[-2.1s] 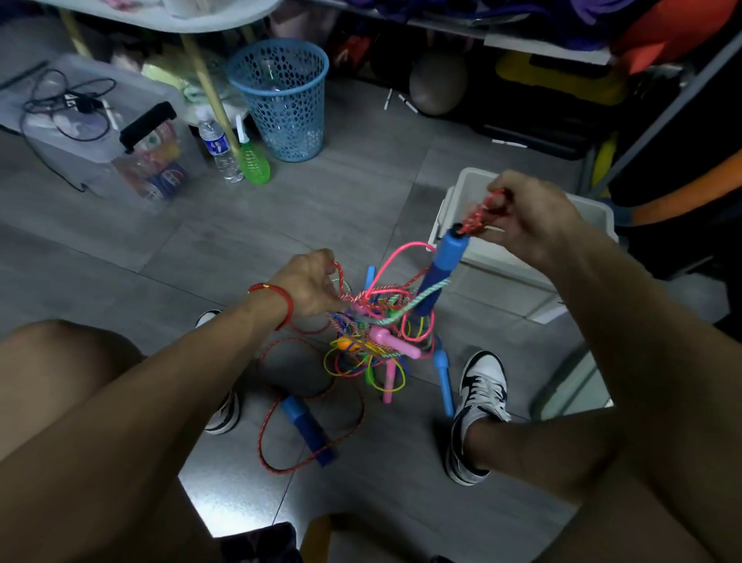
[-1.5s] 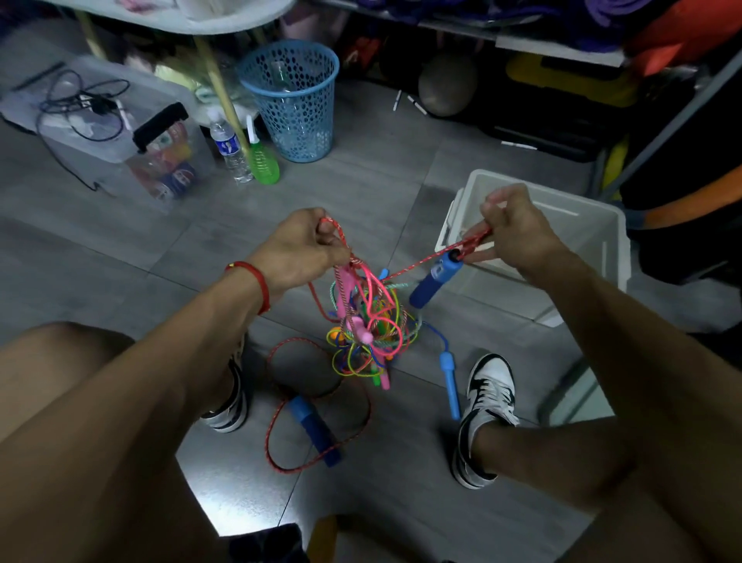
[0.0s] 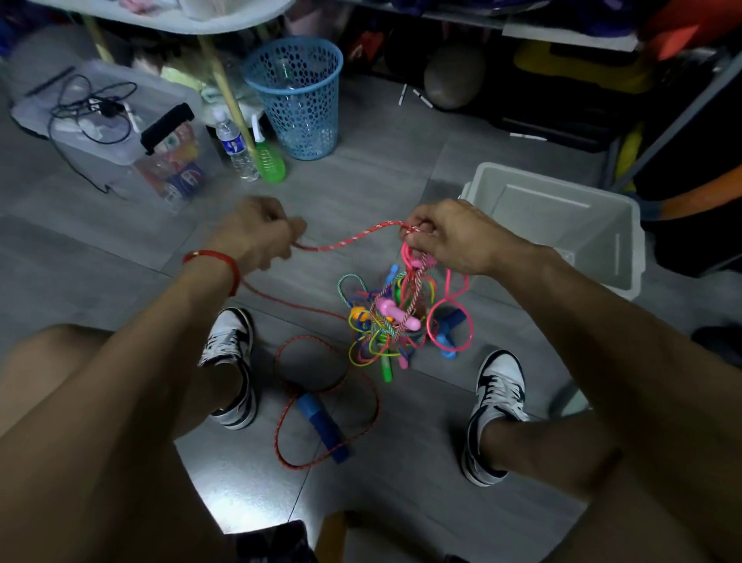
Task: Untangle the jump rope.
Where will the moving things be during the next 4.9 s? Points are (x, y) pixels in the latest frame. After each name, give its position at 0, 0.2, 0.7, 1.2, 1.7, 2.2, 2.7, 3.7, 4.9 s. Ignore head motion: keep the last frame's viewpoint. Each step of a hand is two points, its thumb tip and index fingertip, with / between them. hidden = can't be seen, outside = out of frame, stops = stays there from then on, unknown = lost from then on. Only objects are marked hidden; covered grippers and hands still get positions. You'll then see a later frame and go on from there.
red jump rope with blue foam handles: (319, 247) (352, 273) (369, 217) (370, 220) (328, 222) (306, 323) (333, 298) (321, 337) (315, 335)
tangled bunch of multicolored jump ropes: (400, 308) (397, 311) (392, 301) (380, 305) (405, 307) (380, 306) (384, 294) (374, 295) (364, 289)
left hand: (292, 229)/(287, 238) (364, 244)/(373, 243) (373, 213)/(386, 232) (365, 208)/(375, 226) (319, 230)/(323, 222) (373, 222)/(363, 243) (363, 210)/(357, 232) (388, 241)/(337, 232) (349, 230)/(311, 215)
right hand: (406, 235)/(406, 237) (390, 246)/(396, 245) (413, 232)/(411, 236) (412, 252)/(409, 230) (386, 255)/(394, 255) (393, 251)/(388, 243) (381, 260)/(382, 217) (407, 265)/(404, 251) (411, 288)/(392, 266)

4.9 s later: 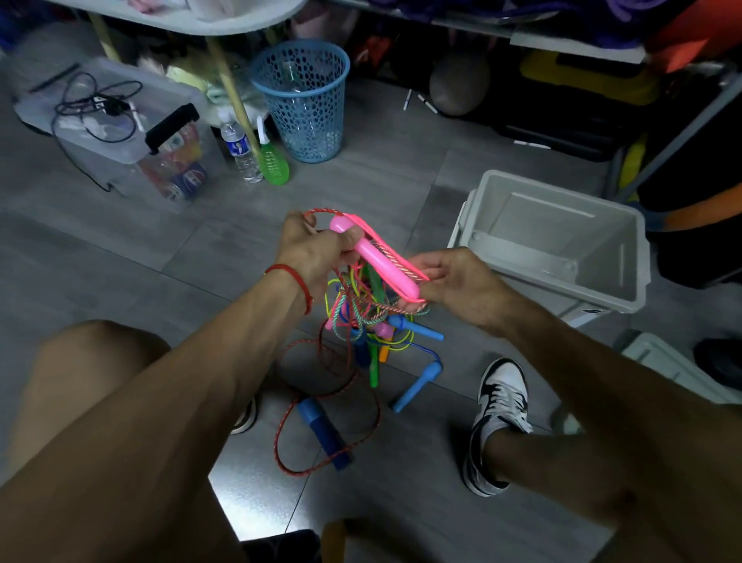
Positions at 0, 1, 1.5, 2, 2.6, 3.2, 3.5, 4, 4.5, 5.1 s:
red jump rope with blue foam handles: (321, 342) (346, 301) (334, 281) (319, 283) (353, 334) (345, 335) (350, 317) (372, 335) (376, 331) (390, 348)
tangled bunch of multicolored jump ropes: (371, 296) (388, 309) (379, 304) (401, 307) (392, 309) (379, 308) (383, 309) (396, 315) (400, 326) (402, 342)
left hand: (357, 237)/(319, 221) (385, 218)/(365, 229) (349, 191)/(334, 202) (351, 198)/(328, 204) (388, 271)/(380, 267) (367, 250)/(370, 255) (375, 247)/(376, 251) (384, 271)/(380, 261) (393, 292)/(389, 286) (394, 320)/(395, 311)
right hand: (419, 296)/(400, 273) (387, 268)/(390, 262) (429, 279)/(450, 256) (377, 276)/(388, 265) (396, 259)/(400, 236) (401, 252)/(387, 250) (386, 263)/(384, 260) (400, 260)/(408, 258) (404, 286)/(424, 307) (415, 284)/(423, 302)

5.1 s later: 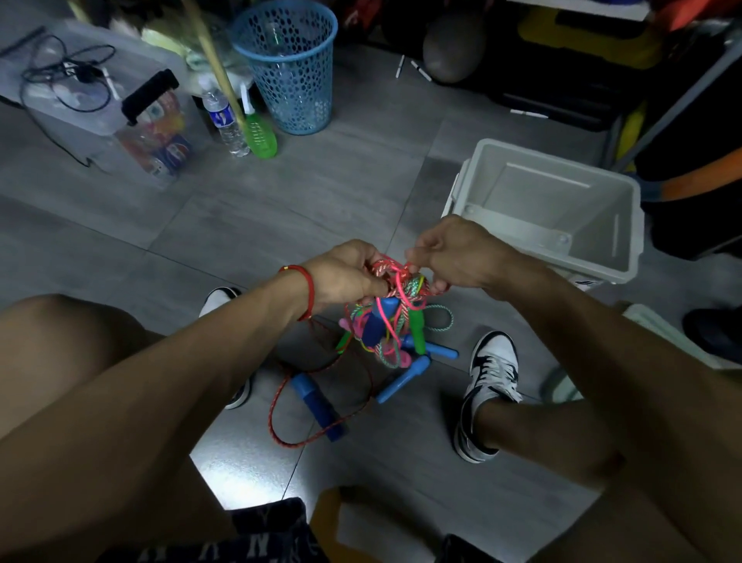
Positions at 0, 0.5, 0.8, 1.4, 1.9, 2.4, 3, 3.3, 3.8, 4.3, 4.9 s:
red jump rope with blue foam handles: (379, 319) (376, 299) (373, 299) (380, 296) (384, 270) (414, 254) (400, 269) (413, 257) (413, 248) (428, 227) (480, 247)
left hand: (383, 292)/(384, 282) (396, 258)/(389, 261) (379, 277)/(368, 254) (402, 268)/(375, 257) (380, 280)/(364, 258) (385, 274)/(369, 270) (384, 286)/(363, 255) (394, 293)/(367, 259) (386, 273)/(368, 273) (397, 250)/(391, 267) (377, 206)/(363, 229)
right hand: (404, 254)/(412, 272) (406, 241)/(407, 257) (415, 235)/(414, 249) (413, 228)/(414, 247) (408, 228)/(409, 250) (471, 172)/(468, 197) (416, 224)/(447, 199) (434, 212)/(468, 204) (434, 207)/(466, 201) (428, 222)/(456, 202) (477, 267)/(488, 245)

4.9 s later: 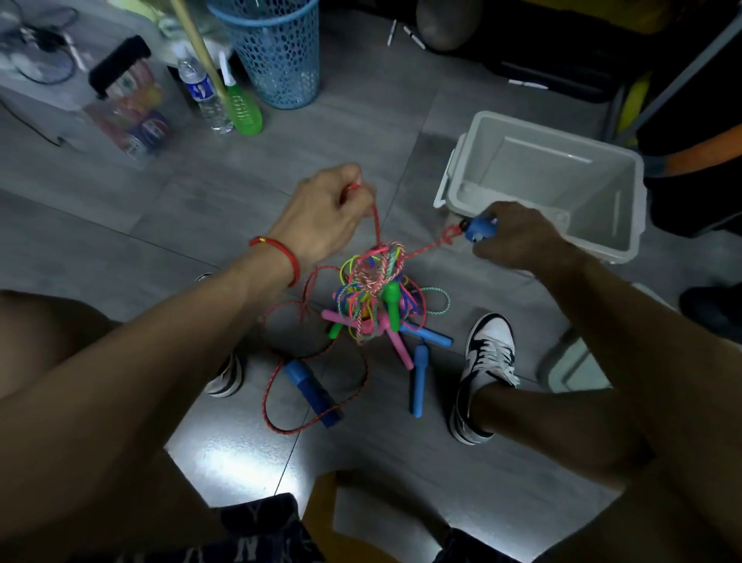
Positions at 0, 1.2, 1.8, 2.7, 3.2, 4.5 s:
red jump rope with blue foam handles: (478, 229) (327, 351) (350, 230) (343, 252) (375, 246) (396, 253)
tangled bunch of multicolored jump ropes: (380, 293) (375, 306) (393, 291) (391, 284) (394, 287) (398, 291)
left hand: (367, 186)/(353, 210) (401, 226)/(401, 259) (318, 232)/(329, 242) (371, 193)/(355, 205) (382, 225)/(370, 244) (383, 235)/(375, 237)
right hand: (474, 249)/(486, 226) (388, 271)/(399, 256) (421, 258)/(418, 240) (394, 234)/(390, 225) (396, 253)/(387, 216) (397, 226)/(403, 216)

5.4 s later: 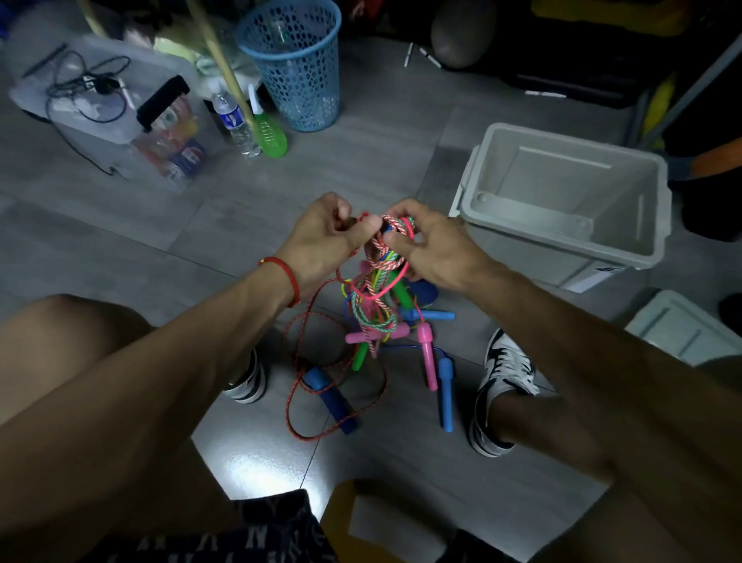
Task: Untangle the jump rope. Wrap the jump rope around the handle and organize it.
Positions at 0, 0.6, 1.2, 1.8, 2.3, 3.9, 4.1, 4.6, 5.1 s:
red jump rope with blue foam handles: (385, 232) (401, 232) (399, 221) (366, 218) (313, 178) (205, 254) (230, 267) (256, 281) (317, 239)
tangled bunch of multicolored jump ropes: (383, 290) (397, 290) (401, 289) (395, 293) (414, 312) (417, 323) stops
left hand: (369, 218)/(350, 222) (376, 235)/(361, 210) (381, 194)/(366, 193) (322, 177)/(315, 198) (262, 147)/(246, 159) (229, 276)/(228, 278) (248, 294)/(244, 294) (256, 314)/(256, 309) (311, 255)/(319, 265)
right hand: (383, 234)/(385, 222) (411, 207)/(397, 207) (434, 232)/(423, 202) (426, 244)/(418, 221) (451, 244)/(464, 227) (354, 397)/(354, 396) (363, 416)/(355, 406) (341, 394)/(336, 388) (324, 281)/(320, 268)

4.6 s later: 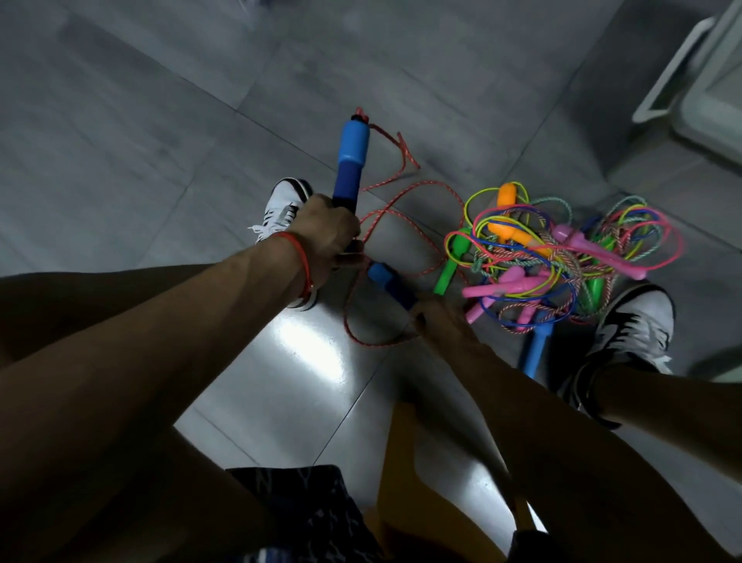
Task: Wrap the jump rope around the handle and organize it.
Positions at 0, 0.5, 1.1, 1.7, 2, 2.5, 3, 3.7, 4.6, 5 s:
red jump rope with blue foam handles: (349, 174) (490, 135) (616, 85) (559, 7) outside outside outside outside outside (569, 7)
left hand: (353, 224)/(350, 215) (473, 161)/(475, 178) (552, 211)/(602, 167) (570, 88)/(601, 93) outside outside outside (631, 112)/(660, 99) outside (549, 113)/(548, 87)
right hand: (419, 322)/(414, 313) (485, 210)/(476, 184) outside outside (584, 73)/(573, 140) outside outside outside outside/(681, 37) outside

